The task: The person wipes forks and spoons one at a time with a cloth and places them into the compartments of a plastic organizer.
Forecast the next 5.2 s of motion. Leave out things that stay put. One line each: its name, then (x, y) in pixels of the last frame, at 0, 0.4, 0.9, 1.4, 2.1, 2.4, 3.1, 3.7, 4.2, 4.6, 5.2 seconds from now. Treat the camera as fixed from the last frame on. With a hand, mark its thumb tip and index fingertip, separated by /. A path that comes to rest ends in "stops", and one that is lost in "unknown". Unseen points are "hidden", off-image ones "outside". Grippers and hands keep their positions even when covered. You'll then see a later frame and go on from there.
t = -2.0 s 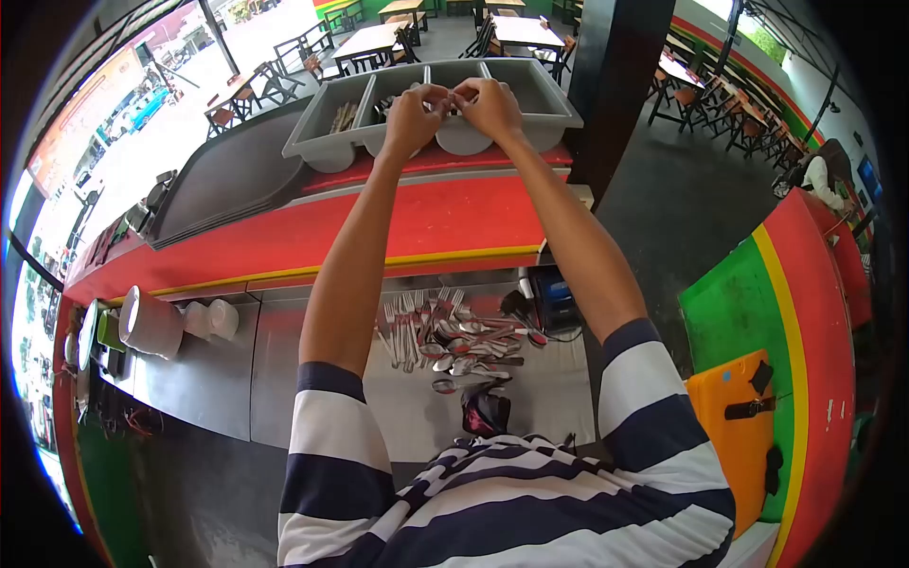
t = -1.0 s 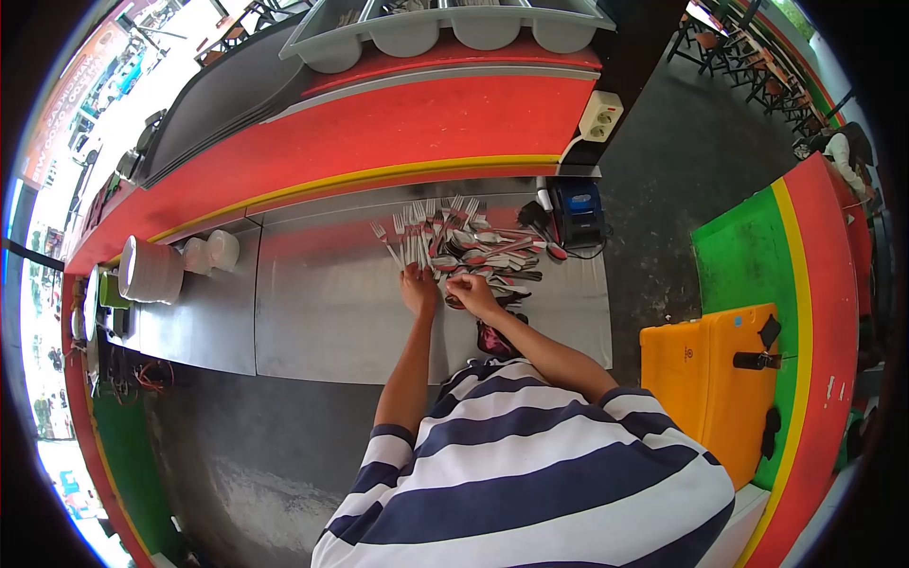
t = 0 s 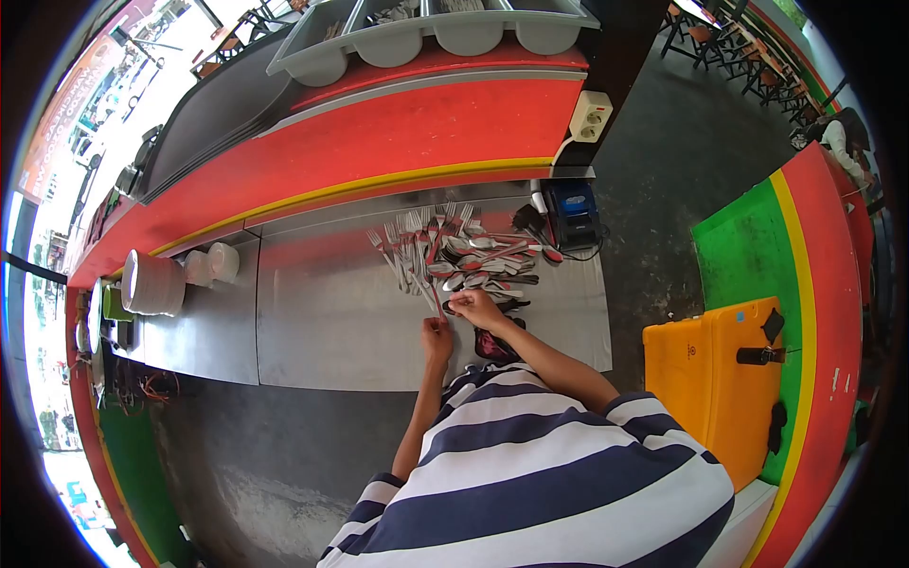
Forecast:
pink and dark gray cloth: (491, 345) (491, 345) (488, 346) (492, 325) (486, 318) (494, 306) (538, 251) (487, 319) (493, 307) (496, 294) (458, 333)
metal fork: (432, 294) (457, 313) (467, 303) (459, 303) (493, 299) (491, 300) (486, 302) (488, 318) (489, 332) (490, 328) (466, 332)
left hand: (443, 316)/(440, 322) (472, 338)/(467, 338) (478, 333)/(477, 333) (472, 328)/(470, 331) (482, 342)/(485, 327) (492, 340)/(492, 341) (483, 332)/(484, 335) (485, 334)/(489, 324) (492, 341)/(493, 342) (483, 348)/(487, 349) (462, 333)/(474, 345)
right hand: (449, 305)/(449, 300) (462, 321)/(461, 313) (483, 329)/(479, 316) (499, 329)/(496, 310) (495, 310)/(491, 309) (505, 295)/(500, 294) (551, 241)/(552, 234) (497, 312)/(494, 314) (512, 288)/(508, 290) (510, 271)/(513, 271) (476, 318)/(470, 321)

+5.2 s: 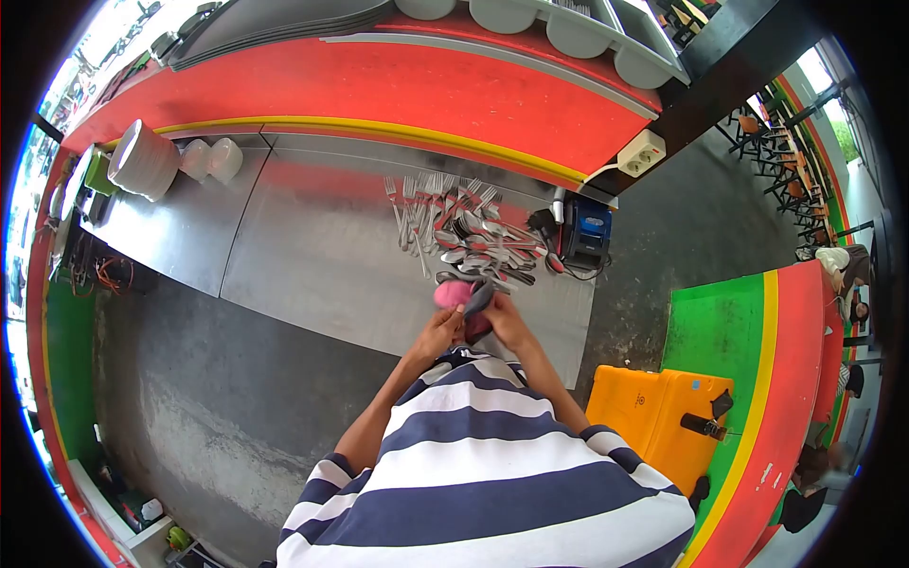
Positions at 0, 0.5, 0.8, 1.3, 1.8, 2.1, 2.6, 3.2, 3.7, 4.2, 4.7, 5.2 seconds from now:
pink and dark gray cloth: (466, 302) (480, 281) (486, 280) (494, 285) (498, 300) (502, 290) (537, 263) (509, 287) (523, 259) (524, 247) (501, 258) (515, 280)
metal fork: (462, 307) (469, 302) (472, 303) (474, 310) (485, 280) (489, 308) (518, 288) (514, 266) (503, 290) (492, 269) (480, 286) (474, 287)
left hand: (458, 306)/(465, 322) (466, 311)/(468, 327) (462, 317)/(464, 332) (452, 333)/(454, 340) (479, 307)/(488, 317) (487, 316)/(492, 331) (495, 322)/(496, 337) (497, 305)/(505, 323) (500, 312)/(496, 333) (481, 302)/(483, 327) (473, 302)/(469, 326) (454, 298)/(447, 316)
right hand: (478, 295)/(470, 297) (489, 277)/(483, 279) (501, 275)/(495, 273) (515, 268)/(505, 265) (502, 296)/(494, 302) (506, 280)/(501, 286) (556, 249)/(548, 245) (513, 280)/(509, 277) (524, 249)/(522, 248) (537, 238)/(531, 235) (507, 248)/(506, 244) (524, 264)/(518, 267)

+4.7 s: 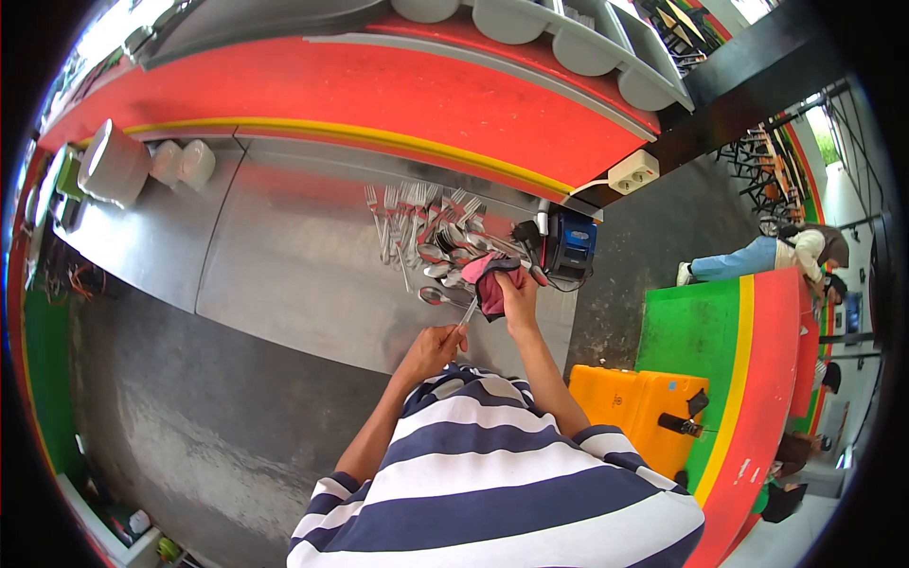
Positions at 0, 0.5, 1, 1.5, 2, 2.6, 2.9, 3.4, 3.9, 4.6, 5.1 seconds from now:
pink and dark gray cloth: (491, 281) (504, 301) (468, 342) (468, 342) (468, 342) (468, 342) (468, 342) (468, 342) (468, 342) (455, 342) (464, 334)
metal fork: (470, 310) (463, 309) (446, 256) (572, 107) (592, 13) (584, 18) (586, 15) hidden hidden hidden hidden
left hand: (464, 327)/(459, 349) (444, 322)/(436, 339) (436, 292)/(442, 307) (551, 155)/(542, 154) outside (583, 3)/(575, 3) (585, 4)/(574, 2) outside (584, 43)/(593, 22) (415, 287)/(399, 284) (401, 283)/(393, 285)
right hand: (498, 270)/(496, 265) (512, 284)/(506, 286) (463, 316)/(463, 299) (559, 142)/(548, 135) (596, 2)/(593, 9) (587, 17)/(588, 17) (589, 9)/(592, 13) (602, 11)/(604, 15) (601, 32)/(613, 26) (443, 362)/(446, 330) (467, 354)/(472, 327)

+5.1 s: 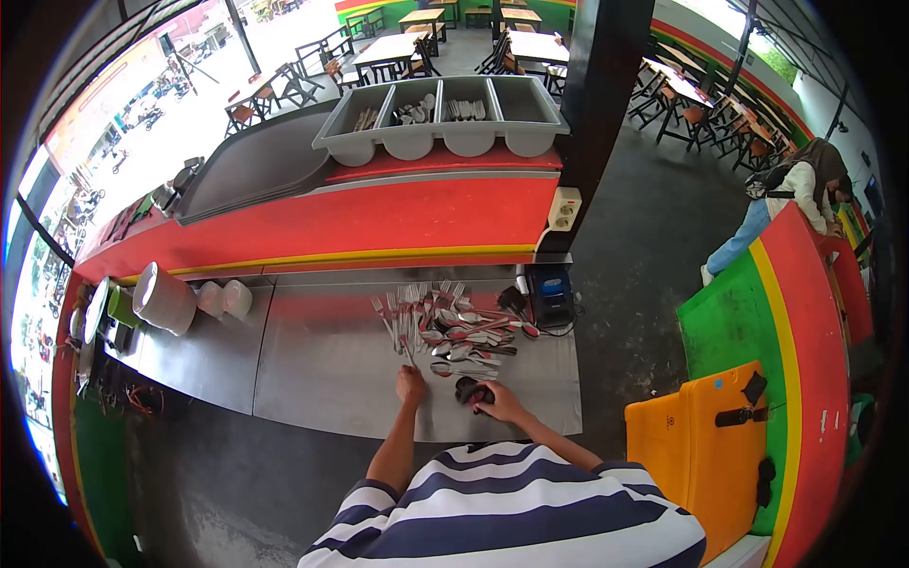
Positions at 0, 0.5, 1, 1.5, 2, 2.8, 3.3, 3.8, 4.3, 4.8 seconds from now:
pink and dark gray cloth: (473, 393) (490, 382) (493, 379) (494, 363) (505, 342) (449, 373) (466, 363) (494, 334) (447, 363) (467, 358)
metal fork: (408, 349) (490, 344) (488, 390) (480, 383) (467, 367) (450, 374) (439, 379) (447, 351) hidden hidden
left hand: (415, 366)/(410, 369) (479, 383)/(482, 378) (489, 399)/(493, 400) (475, 400)/(471, 407) (453, 394)/(451, 402) (437, 379)/(439, 378) (439, 388)/(444, 390) (431, 382)/(437, 387) (437, 365)/(448, 374) (454, 373)/(456, 382)
right hand: (477, 409)/(477, 386) (481, 382)/(479, 380) (489, 365)/(487, 361) (486, 355)/(490, 351) (502, 325)/(506, 326) (454, 354)/(448, 355) (474, 344)/(470, 342) (501, 316)/(500, 313) (447, 353)/(441, 348) (476, 335)/(469, 336)

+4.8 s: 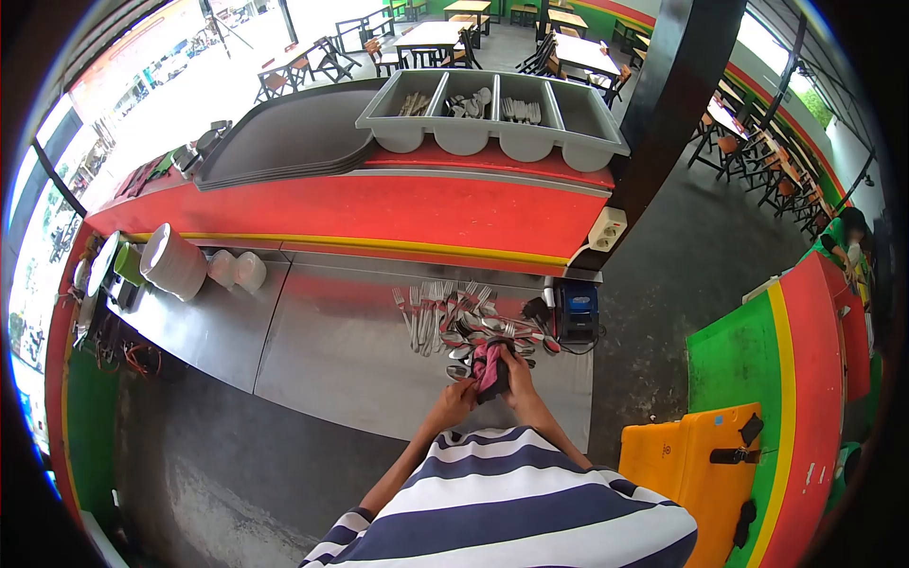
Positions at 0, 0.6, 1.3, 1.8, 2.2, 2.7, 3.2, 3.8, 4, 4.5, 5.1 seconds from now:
pink and dark gray cloth: (489, 368) (515, 377) (531, 374) (482, 399) stops
metal fork: hidden (500, 396) (490, 379) (500, 376) (522, 366) (532, 285) (540, 115) (540, 84) (541, 91) (539, 108) hidden
left hand: (476, 384)/(476, 393) (494, 411)/(493, 420) (470, 408)/(472, 421) (494, 397)/(499, 411) (517, 399)/(527, 406) (526, 328)/(523, 326) (535, 152)/(528, 155) (539, 113)/(537, 115) (536, 118)/(537, 118) (537, 111)/(534, 112) (524, 146)/(528, 125)
right hand: (502, 347)/(494, 347) (530, 351)/(518, 354) (548, 350)/(539, 353) (513, 380)/(502, 375) (523, 377)/(514, 375) (532, 312)/(525, 308) (535, 135)/(539, 134) (542, 103)/(547, 103) (545, 110)/(550, 110) (548, 103)/(550, 104) (535, 139)/(542, 117)

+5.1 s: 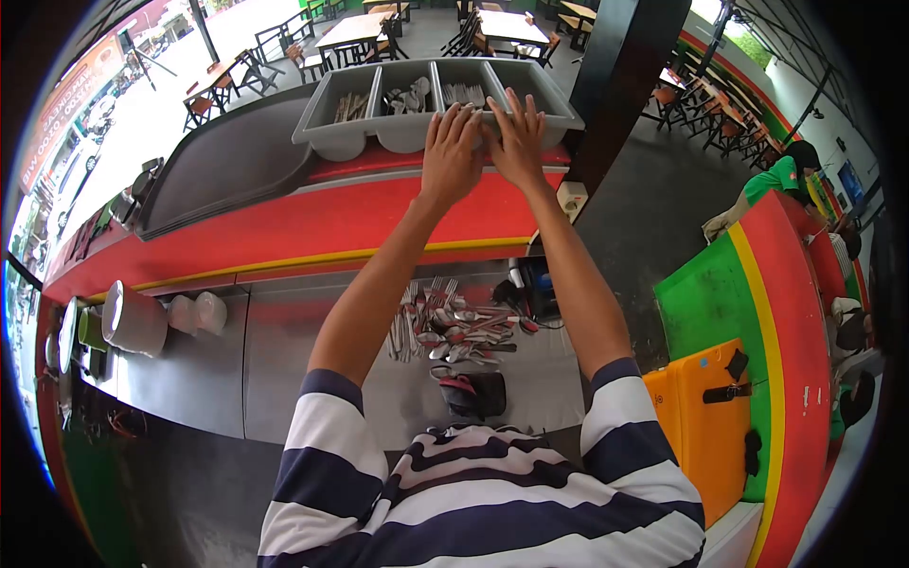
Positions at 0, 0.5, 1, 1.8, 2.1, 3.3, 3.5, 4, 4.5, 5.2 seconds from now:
pink and dark gray cloth: (472, 393) (468, 395) (473, 398) (473, 398) (471, 398) (480, 358) (505, 331) (511, 396) (516, 377) (513, 353)
metal fork: hidden hidden hidden (405, 329) (402, 342) (479, 392) (491, 388) (500, 396) (509, 403) (471, 383)
left hand: (478, 136)/(481, 113) (432, 396)/(430, 395) (418, 337)/(409, 333) (415, 347)/(410, 347) (416, 355)/(413, 358) (478, 411)/(477, 412) (489, 411)/(489, 412) (495, 401)/(492, 394) (511, 410)/(510, 410) (481, 420)/(482, 415)
right hand: (487, 126)/(492, 102) (479, 401)/(476, 381) (483, 420)/(463, 392) (476, 415)/(466, 383) (476, 413)/(469, 389) (476, 347)/(485, 336) (505, 317)/(515, 309) (506, 392)/(507, 378) (511, 366)/(516, 354) (520, 330)/(512, 328)

